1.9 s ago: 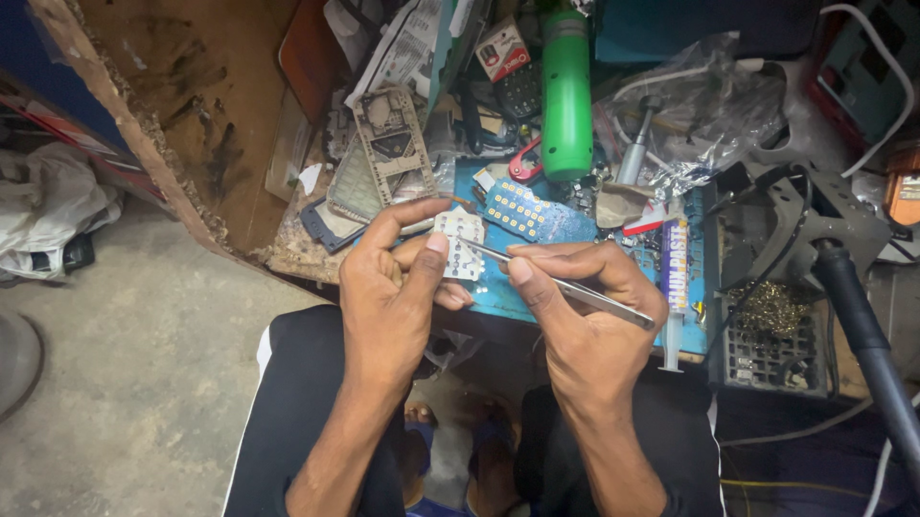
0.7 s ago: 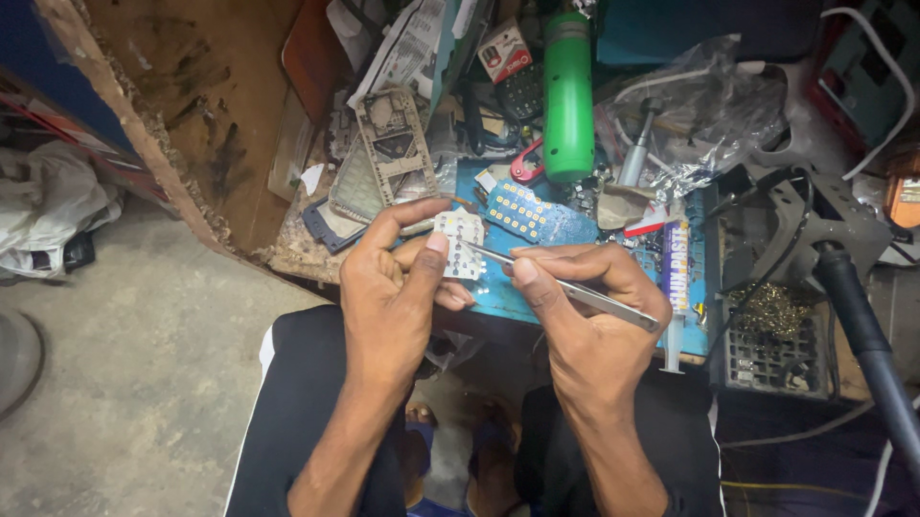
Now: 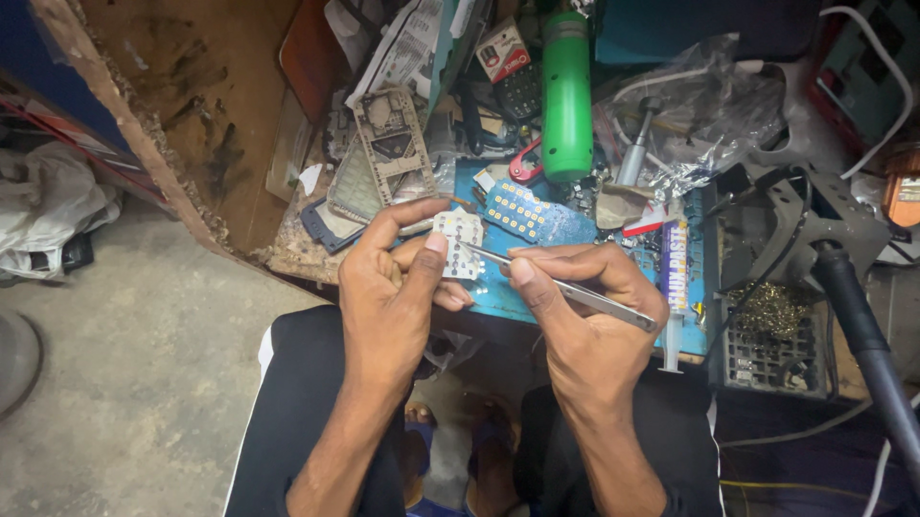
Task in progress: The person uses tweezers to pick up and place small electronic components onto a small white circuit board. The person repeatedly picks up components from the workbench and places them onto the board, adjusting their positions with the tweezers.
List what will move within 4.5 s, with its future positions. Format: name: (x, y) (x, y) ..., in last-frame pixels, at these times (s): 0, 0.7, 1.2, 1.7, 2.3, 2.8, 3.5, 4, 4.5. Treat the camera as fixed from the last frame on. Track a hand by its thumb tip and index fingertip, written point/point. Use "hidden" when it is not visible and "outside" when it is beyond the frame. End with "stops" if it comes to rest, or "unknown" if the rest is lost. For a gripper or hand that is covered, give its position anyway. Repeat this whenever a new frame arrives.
small white keypad circuit board: (459, 244) (457, 244) (444, 244) (435, 245) (439, 244) (439, 239) (440, 234) (460, 238) (465, 242)
metal tweezers: (558, 284) (565, 285) (579, 280) (585, 304) (574, 307) (569, 309) (579, 301) (584, 295) (568, 269)
left hand: (442, 236)/(445, 208) (441, 236)/(444, 206) (427, 231)/(437, 197) (417, 230)/(415, 209) (421, 229)/(413, 220) (416, 229)/(415, 214) (414, 232)/(416, 211) (434, 237)/(424, 220) (444, 240)/(427, 225)
right hand: (522, 264)/(538, 271) (532, 266)/(549, 268) (560, 263)/(577, 263) (542, 290)/(562, 286) (532, 296)/(549, 291) (531, 295)/(545, 296) (541, 284)/(558, 284) (549, 274)/(563, 274) (532, 251)/(544, 254)

